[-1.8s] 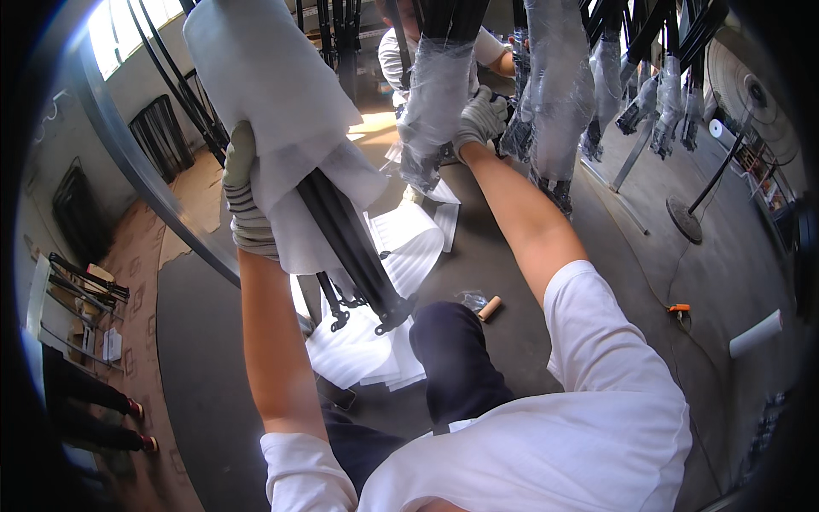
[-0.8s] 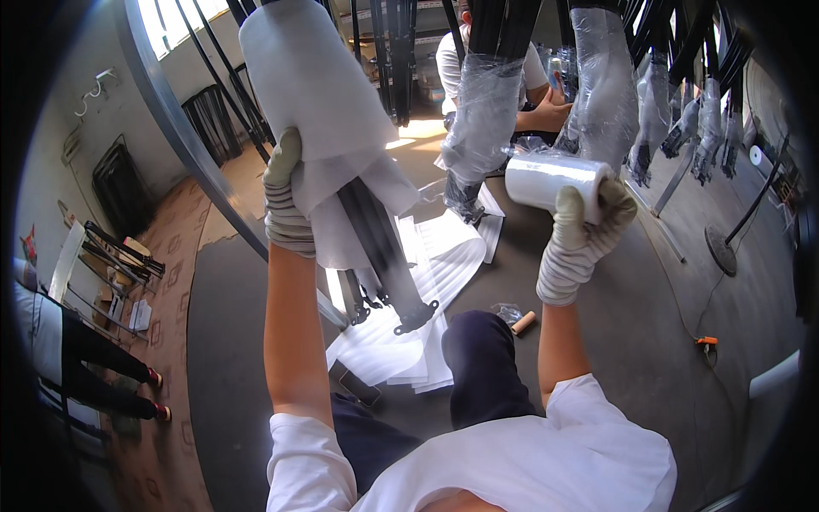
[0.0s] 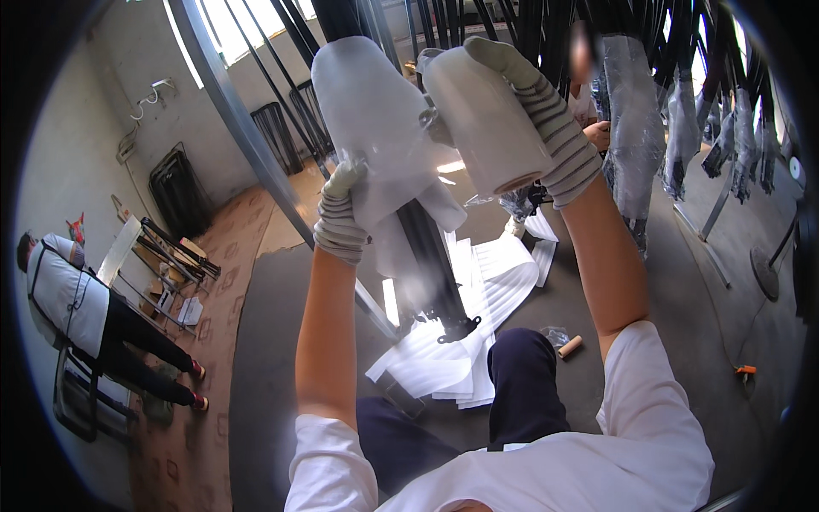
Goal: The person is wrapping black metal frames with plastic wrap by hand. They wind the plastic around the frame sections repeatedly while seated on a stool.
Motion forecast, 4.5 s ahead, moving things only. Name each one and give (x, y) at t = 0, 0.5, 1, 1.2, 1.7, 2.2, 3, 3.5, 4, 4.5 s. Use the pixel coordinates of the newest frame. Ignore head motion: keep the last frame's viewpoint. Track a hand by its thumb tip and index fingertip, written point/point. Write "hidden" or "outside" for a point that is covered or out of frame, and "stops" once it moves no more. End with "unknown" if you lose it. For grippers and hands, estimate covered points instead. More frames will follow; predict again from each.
roll of clear plastic wrap: (486, 122) (461, 110) (435, 124) (444, 123) (494, 100) (431, 99) (460, 60) (410, 83) (417, 94) (428, 92)
foam-sleeved bundle of black metal frames: (386, 147) (380, 155) (359, 154) (371, 150) (392, 139) (394, 144) (384, 143) (378, 145) (381, 143) (386, 141)
left hand: (353, 163)/(371, 139) (353, 144)/(374, 124) (280, 141)/(310, 114) (396, 142)/(369, 101) (401, 95)/(386, 106) (407, 116)/(393, 105) (402, 114)/(389, 101) (386, 85)/(376, 79) (356, 80)/(358, 77) (332, 84)/(334, 81)
right hand: (487, 49)/(437, 82) (450, 51)/(424, 81) (427, 62)/(396, 98) (443, 62)/(410, 94) (536, 47)/(469, 48) (459, 58)/(438, 59) (492, 64)/(448, 57) (440, 74)/(411, 75) (442, 83)/(409, 77) (459, 60)/(412, 67)

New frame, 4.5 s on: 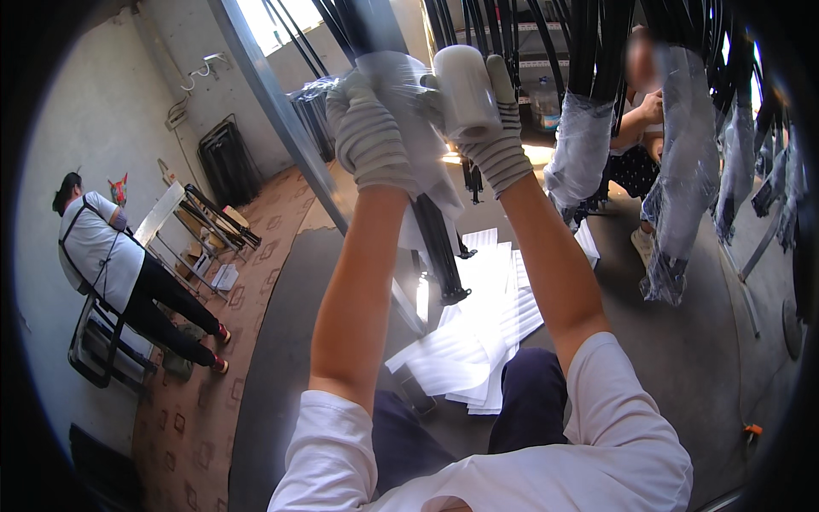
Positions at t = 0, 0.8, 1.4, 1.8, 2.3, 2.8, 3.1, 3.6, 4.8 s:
roll of clear plastic wrap: (466, 93) (458, 115) (516, 125) (586, 124) (518, 64) (467, 96) (466, 112) (462, 149) (472, 92)
foam-sleeved bundle of black metal frames: (416, 143) (417, 141) (424, 140) (417, 145) (422, 141) (434, 143) stops
left hand: (361, 82)/(366, 78) (350, 73)/(368, 75) (434, 75)/(418, 81) (436, 94)/(419, 82) (413, 84)/(362, 60) (429, 88)/(434, 86) (419, 82)/(429, 78) (437, 104)/(437, 95) (391, 72)/(404, 73)
right hand: (499, 61)/(449, 66) (475, 80)/(477, 72) (537, 112)/(512, 105) (576, 114)/(576, 82) (495, 65)/(521, 17) (445, 122)/(450, 61) (513, 100)/(481, 71) (461, 116)/(492, 86) (465, 76)/(465, 70)

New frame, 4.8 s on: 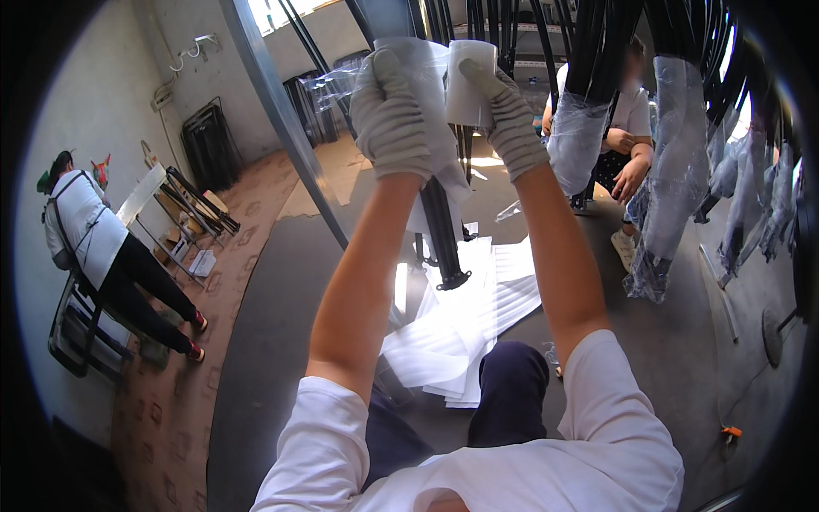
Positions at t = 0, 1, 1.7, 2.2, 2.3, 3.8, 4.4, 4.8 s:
roll of clear plastic wrap: (471, 83) (393, 65) (398, 58) (402, 53) (403, 53) (346, 65) outside (443, 1)
foam-sleeved bundle of black metal frames: (429, 134) (438, 123) (462, 129) (452, 127) (454, 126) (459, 125) (428, 137) (418, 119)
left hand: (395, 54)/(407, 57) (383, 63)/(395, 64) (421, 66)/(404, 66) (411, 66)/(407, 55) (415, 67)/(406, 57) (315, 61)/(362, 54) (462, 32)/(397, 10) (435, 124)/(353, 94)
right hand: (467, 66)/(466, 61) (431, 40)/(408, 44) (390, 13)/outside (400, 54)/outside (406, 54)/outside (427, 45)/outside outside/(429, 1) (373, 9)/outside

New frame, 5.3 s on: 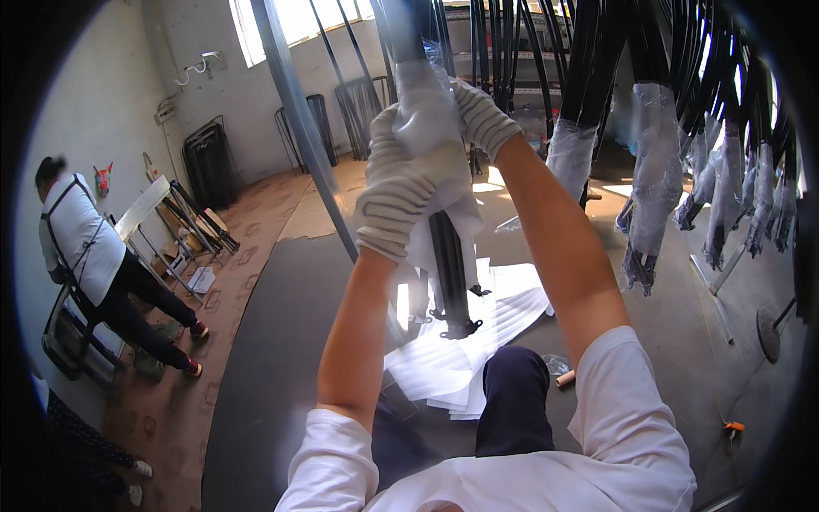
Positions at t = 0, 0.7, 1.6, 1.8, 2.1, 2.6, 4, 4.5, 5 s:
roll of clear plastic wrap: (413, 68) (369, 96) (334, 147) (325, 156) (470, 153) (546, 152) hidden (332, 204) (338, 239)
foam-sleeved bundle of black metal frames: (433, 151) (410, 157) (417, 167) (412, 167) (397, 167) (445, 164) (387, 164) (374, 174) (376, 174)
left hand: (431, 132)/(409, 113) (370, 106)/(378, 109) (320, 148)/(340, 124) (327, 164)/(336, 140) (447, 205)/(398, 150) (419, 198)/(424, 157) (369, 197)/(373, 190) (348, 194)/(350, 195) (329, 224)/(338, 219)
right hand: (443, 85)/(430, 87) (414, 88)/(405, 93) (412, 159)/(425, 117) (427, 167)/(424, 137) (495, 160)/(489, 129) (560, 126)/(517, 104) (406, 150)/(400, 139) (352, 58)/(347, 66) (362, 63)/(360, 68)

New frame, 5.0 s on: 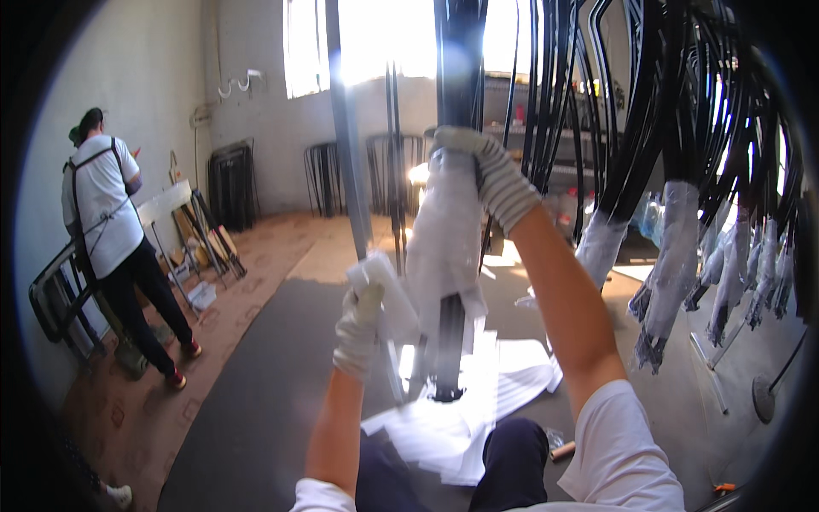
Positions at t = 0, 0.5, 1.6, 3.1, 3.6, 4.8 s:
roll of clear plastic wrap: (386, 297) (388, 301) (391, 174) (504, 120) hidden (386, 130)
foam-sleeved bundle of black metal frames: (444, 243) (449, 241) (433, 243) (463, 235) (447, 228) (459, 240)
left hand: (384, 281)/(387, 277) (379, 287)/(388, 283) (367, 136)/(377, 141) (457, 111)/(485, 132) (418, 120)/(419, 135) (369, 126)/(411, 125)
right hand: (451, 134)/(444, 137) (449, 126)/(442, 137) (442, 136)/(462, 137) (484, 104)/(503, 96) (464, 117)/(454, 117) (441, 43)/(438, 54)

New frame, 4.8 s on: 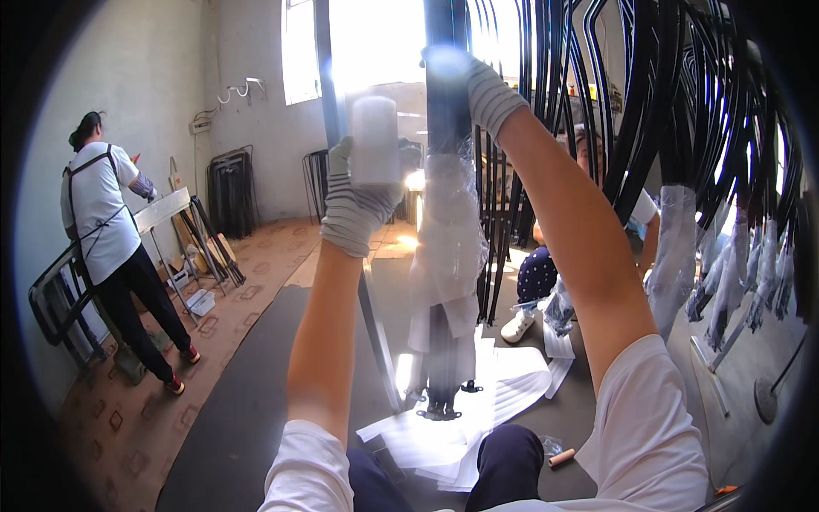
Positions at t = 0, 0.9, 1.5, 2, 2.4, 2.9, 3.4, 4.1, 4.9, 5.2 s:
roll of clear plastic wrap: (374, 141) (510, 163) (418, 203) (383, 210) (372, 209) (460, 288) (486, 330) (541, 318) (387, 320) (396, 309)
foam-sleeved bundle of black metal frames: (448, 250) (472, 249) (468, 245) (426, 253) (448, 251) (476, 235) (476, 235) (462, 268) (442, 248) (461, 268)
left hand: (356, 138)/(398, 136) (508, 236)/(455, 192) (488, 250)/(459, 210) (398, 228)/(387, 212) (389, 211)/(370, 192) (445, 315)/(432, 252) (405, 282)/(407, 251) (441, 327)/(479, 315) (412, 327)/(403, 311) (415, 321)/(408, 306)
right hand: (429, 53)/(426, 64) (538, 157)/(523, 144) (458, 211)/(445, 210) (433, 225)/(441, 207) (441, 243)/(460, 196) (483, 262)/(490, 238) (441, 371)/(480, 290) (542, 290)/(534, 279) (479, 303)/(479, 280) (461, 357)/(491, 294)

